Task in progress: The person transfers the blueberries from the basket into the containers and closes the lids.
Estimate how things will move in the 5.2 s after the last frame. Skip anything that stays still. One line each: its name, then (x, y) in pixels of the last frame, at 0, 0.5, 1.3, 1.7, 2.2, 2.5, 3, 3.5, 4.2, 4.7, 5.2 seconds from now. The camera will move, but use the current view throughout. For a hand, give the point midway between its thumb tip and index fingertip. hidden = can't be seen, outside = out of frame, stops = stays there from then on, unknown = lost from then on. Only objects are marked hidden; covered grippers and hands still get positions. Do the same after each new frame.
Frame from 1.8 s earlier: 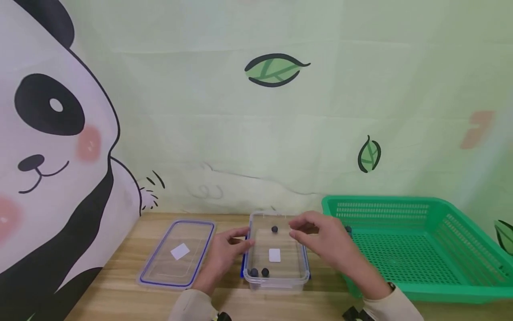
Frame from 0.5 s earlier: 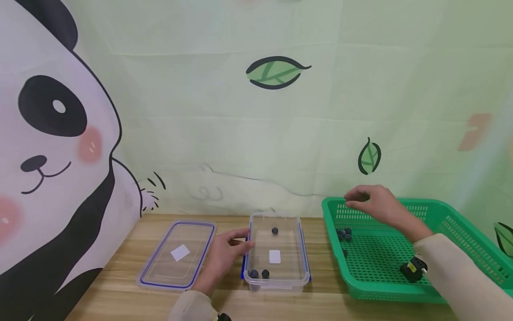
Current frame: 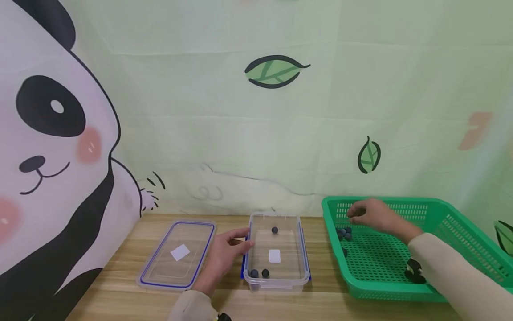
blueberry: (348, 236) (347, 235) (348, 231) (344, 212) (338, 194) (329, 201) (307, 220) (287, 241) (275, 262) hidden hidden
right hand: (338, 215) (338, 228) (336, 228) (332, 208) (331, 193) (322, 199) (301, 216) (282, 235) (269, 255) (270, 255) (279, 235)

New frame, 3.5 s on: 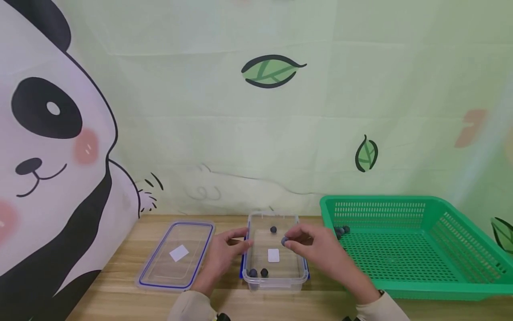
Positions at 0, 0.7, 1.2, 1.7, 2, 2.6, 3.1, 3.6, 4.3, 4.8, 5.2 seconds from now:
blueberry: (285, 241) (273, 261) hidden hidden hidden hidden hidden hidden hidden hidden hidden
blueberry: (346, 229) (346, 229) (346, 229) (346, 229) (346, 229) (346, 229) (346, 229) (346, 229) (346, 229) (346, 229) (345, 213)
right hand: (280, 235) (267, 255) (268, 255) (277, 235) (296, 212) (325, 191) (335, 201) (336, 216) (337, 226) (338, 226) (335, 211)

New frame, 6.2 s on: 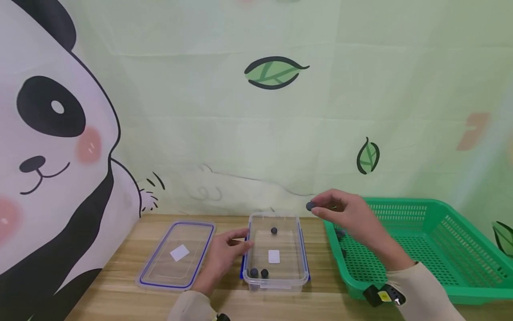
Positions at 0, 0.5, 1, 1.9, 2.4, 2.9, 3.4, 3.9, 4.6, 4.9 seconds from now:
blueberry: (310, 206) (279, 240) (269, 251) (257, 232) stops
right hand: (305, 204) (275, 233) (265, 244) (263, 241) (277, 210) (306, 197) (326, 195) (331, 204) (332, 222) (331, 226)

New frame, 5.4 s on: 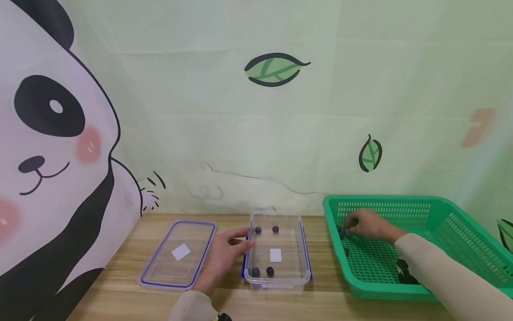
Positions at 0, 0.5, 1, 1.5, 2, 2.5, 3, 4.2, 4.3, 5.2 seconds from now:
blueberry: (345, 230) (342, 210) (336, 189) (318, 199) (296, 223) (277, 246) (277, 252) (273, 289) stops
right hand: (336, 227) (332, 206) (328, 188) (312, 197) (291, 220) (273, 239) (273, 244) (295, 212) (303, 204) (335, 198)

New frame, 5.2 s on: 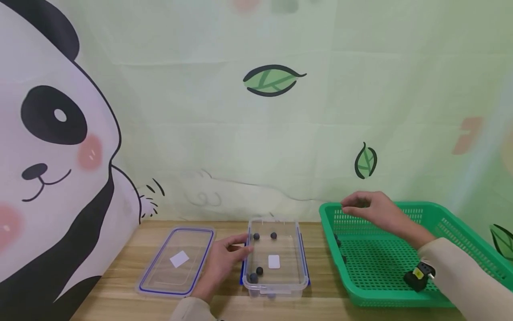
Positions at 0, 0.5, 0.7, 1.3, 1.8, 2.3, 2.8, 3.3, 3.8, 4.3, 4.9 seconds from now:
blueberry: (344, 259) (344, 259) (344, 259) (346, 259) (347, 258) (346, 229) (335, 202) (307, 218) (291, 237) (288, 239) (280, 267)
right hand: (332, 204) (335, 225) (335, 235) (333, 251) (333, 251) (336, 223) (327, 200) (303, 215) (288, 231) (283, 233) (274, 250)

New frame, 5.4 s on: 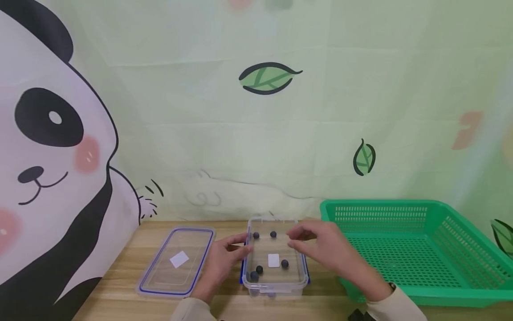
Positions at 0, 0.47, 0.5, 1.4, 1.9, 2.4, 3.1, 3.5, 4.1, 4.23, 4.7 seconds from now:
blueberry: (338, 242) (338, 242) (338, 242) (338, 242) (338, 242) (339, 239) (339, 238) (340, 232) (341, 198) (339, 193) (317, 204)
right hand: (283, 234) (303, 208) (304, 206) (333, 211) (331, 230) (329, 235) (329, 235) (331, 228) (333, 197) (331, 193) (312, 203)

